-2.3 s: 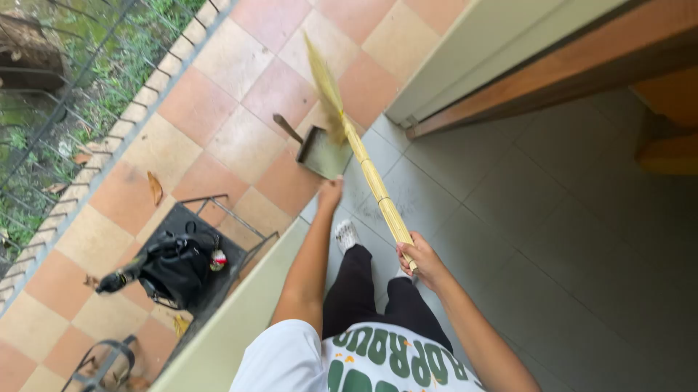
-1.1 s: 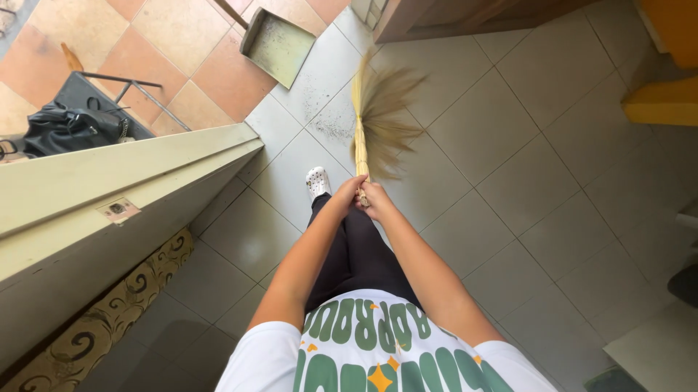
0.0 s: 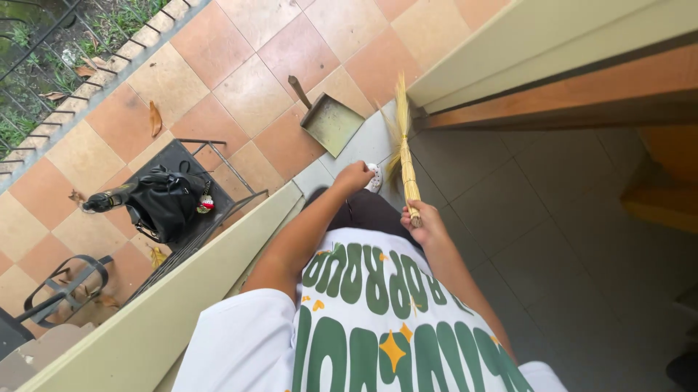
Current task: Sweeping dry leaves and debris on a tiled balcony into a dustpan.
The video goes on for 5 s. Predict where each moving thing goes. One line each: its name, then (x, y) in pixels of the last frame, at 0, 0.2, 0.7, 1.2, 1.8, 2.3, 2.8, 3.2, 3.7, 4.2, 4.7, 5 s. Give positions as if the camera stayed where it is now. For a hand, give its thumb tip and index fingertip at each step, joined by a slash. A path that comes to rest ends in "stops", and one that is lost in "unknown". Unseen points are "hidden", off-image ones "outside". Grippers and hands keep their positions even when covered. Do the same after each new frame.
yellow grass broom: (406, 158) (397, 135) (381, 109) (358, 117) (359, 130) (363, 125) (387, 208) (374, 192) (375, 160) (419, 144) (360, 159) (345, 205)
left hand: (375, 172)/(366, 174) (347, 149)/(342, 142) (298, 97)/(296, 99) (304, 78)/(302, 80) (308, 90)/(311, 90) (305, 94)/(318, 86) (320, 188)/(318, 182) (341, 147)/(345, 161) (358, 100)/(354, 106) (375, 85)/(369, 88) (350, 104)/(348, 103) (339, 122)/(337, 120)
right hand: (408, 200)/(411, 202) (405, 170)/(407, 174) (347, 154)/(351, 163) (289, 154)/(293, 160) (284, 154)/(290, 160) (273, 116)/(292, 135) (304, 182)/(320, 201) (334, 160)/(333, 171) (328, 139)/(325, 143) (363, 123)/(373, 132) (295, 134)/(302, 144) (283, 159)/(286, 174)

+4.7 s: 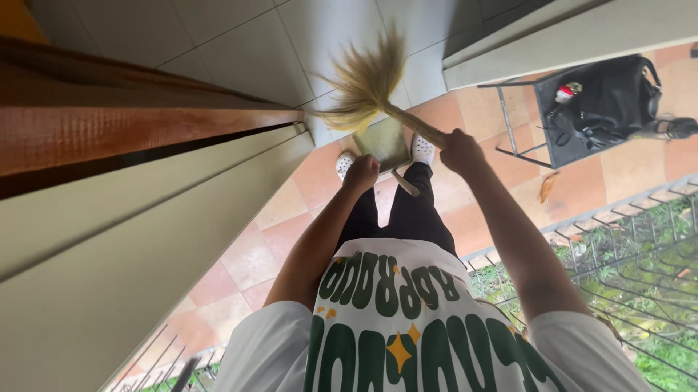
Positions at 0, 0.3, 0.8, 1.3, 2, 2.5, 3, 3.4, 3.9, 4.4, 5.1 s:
yellow grass broom: (384, 106) (426, 52) (381, 122) (377, 91) (399, 144) (392, 99) (432, 179) (447, 141) (490, 212) (624, 307) outside
small pile of dark dirt: (375, 95) (375, 95) (375, 95) (375, 95) (382, 118) (386, 130) (388, 147) (390, 156) (390, 156) hidden hidden
left hand: (377, 166)/(377, 167) (394, 151)/(393, 153) (378, 180)/(379, 180) (385, 193)/(386, 190) (384, 193)/(385, 192) (385, 194)/(387, 194) (398, 207)/(395, 207) (411, 208)/(405, 194) (463, 243)/(471, 233) (539, 280)/(542, 276) outside
right hand: (448, 152)/(442, 140) (479, 131)/(481, 113) (424, 155)/(421, 158) (437, 130)/(427, 115) (448, 177)/(445, 167) (432, 162)/(430, 150) (488, 209)/(479, 198) (480, 203)/(477, 188) (511, 285)/(509, 269) (612, 366)/(597, 361) outside

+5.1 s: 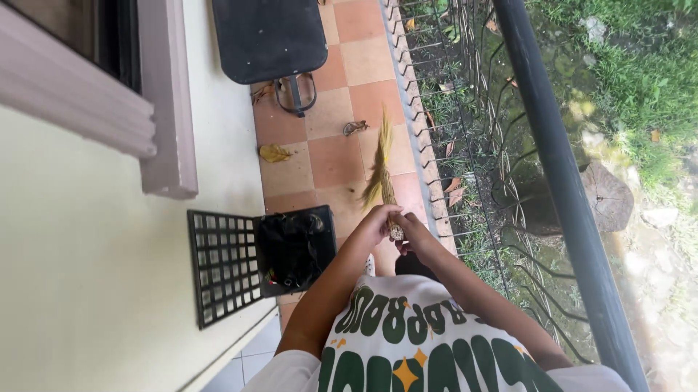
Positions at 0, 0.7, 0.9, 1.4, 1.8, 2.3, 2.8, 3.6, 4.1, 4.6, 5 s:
yellow grass broom: (385, 176) outside outside outside outside outside outside outside outside outside outside
small brown dry leaf: (354, 127) (354, 127) (354, 127) (354, 127) (354, 127) (354, 127) (354, 127) (354, 127) (354, 127) (354, 127) (359, 81)
left hand: (398, 204)/(398, 215) outside/(379, 6) outside outside outside outside outside outside outside outside outside
right hand: (392, 213)/(394, 223) outside outside outside outside outside outside outside outside outside outside

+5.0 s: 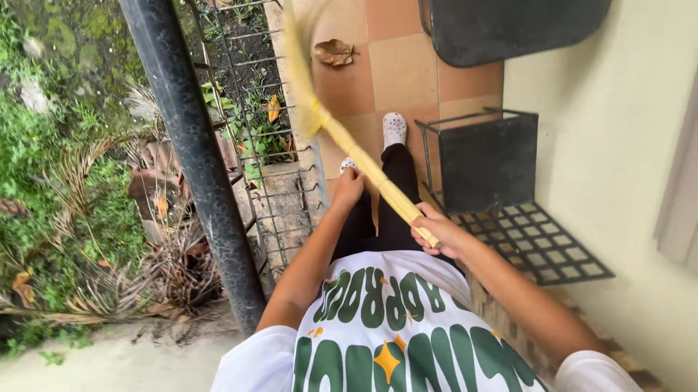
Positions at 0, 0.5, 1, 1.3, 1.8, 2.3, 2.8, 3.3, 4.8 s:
yellow grass broom: (338, 133) (352, 48) (309, 36) (330, 8) (314, 50) outside outside outside outside
large brown dry leaf: (334, 52) (334, 52) (334, 52) (334, 52) (334, 52) (334, 52) outside outside outside
small brown dry leaf: (306, 64) (301, 50) (296, 34) outside outside stops
left hand: (363, 176)/(360, 178) (389, 133)/(386, 138) (380, 129)/(381, 136) (371, 119)/(371, 126) (370, 120)/(371, 127) (377, 106)/(377, 113) (359, 73)/(359, 81) (322, 34)/(322, 45) outside
right hand: (412, 221)/(412, 210) (398, 94)/(401, 87) (387, 107)/(389, 98) (374, 85)/(378, 77) (384, 75)/(385, 75) (414, 75)/(415, 63) (374, 18)/(383, 10) (331, 24)/(335, 17) outside

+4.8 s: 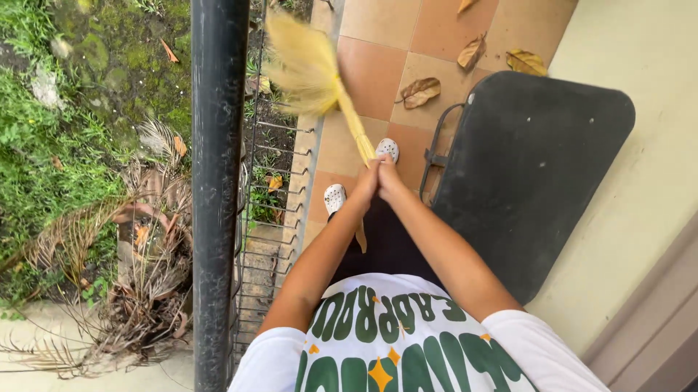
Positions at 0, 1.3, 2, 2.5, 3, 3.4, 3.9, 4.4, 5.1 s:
yellow grass broom: (340, 98) (345, 110) (477, 18) outside outside outside outside outside outside
large brown dry leaf: (420, 93) (420, 93) outside outside outside outside stops
small brown dry leaf: (471, 52) (471, 52) (471, 52) (471, 52) outside outside stops
yellow dry leaf: (526, 62) (526, 62) (526, 62) (526, 62) (526, 62) (526, 62) outside (488, 23) outside
narrow orange dry leaf: (466, 5) (466, 5) (466, 5) (466, 5) outside outside stops
left hand: (383, 157)/(378, 165) (413, 173)/(404, 181) (475, 148)/(459, 152) (484, 48)/(473, 58) (514, 69)/(483, 81) (563, 61)/(539, 66) outside outside outside/(471, 2)
right hand: (368, 153)/(375, 145) (411, 183)/(409, 173) (451, 165)/(457, 157) (455, 26)/(476, 35) (515, 56)/(530, 48) (555, 62)/(576, 70) (601, 76)/(608, 81) (515, 25)/(514, 34) (523, 49)/(529, 67)

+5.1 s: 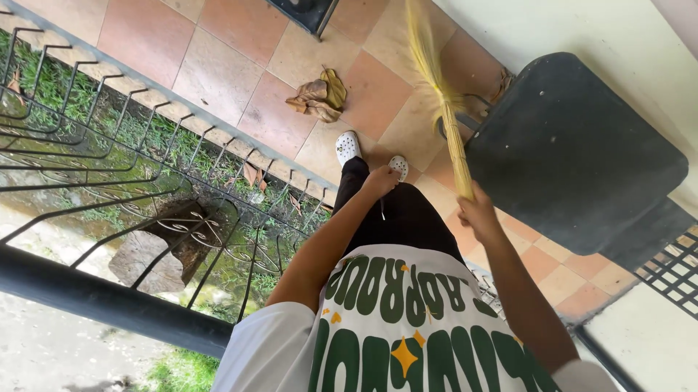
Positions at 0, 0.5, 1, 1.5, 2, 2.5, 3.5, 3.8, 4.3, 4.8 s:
yellow grass broom: (445, 100) (371, 98) (444, 136) (415, 126) (492, 122) (508, 111) (505, 104) (498, 91) (536, 58) (531, 8)
black rectangular table: (576, 152) (576, 152) (576, 152) (576, 152) (576, 152) (568, 188) (546, 200) (577, 202) (601, 188) (601, 188)
left hand: (398, 174)/(396, 181) (379, 176)/(379, 183) (406, 187)/(398, 194) (443, 188)/(420, 188) (471, 161)/(463, 163) (475, 151)/(465, 150) (489, 133)/(484, 112) (494, 89)/(483, 93) (498, 44)/(493, 56) outside
right hand: (459, 199)/(470, 180) (417, 172)/(415, 160) (420, 198)/(423, 186) (443, 216)/(441, 196) (468, 192)/(440, 198) (461, 199)/(450, 189) (456, 236)/(468, 247) (496, 212)/(492, 204) (561, 75)/(583, 49) outside

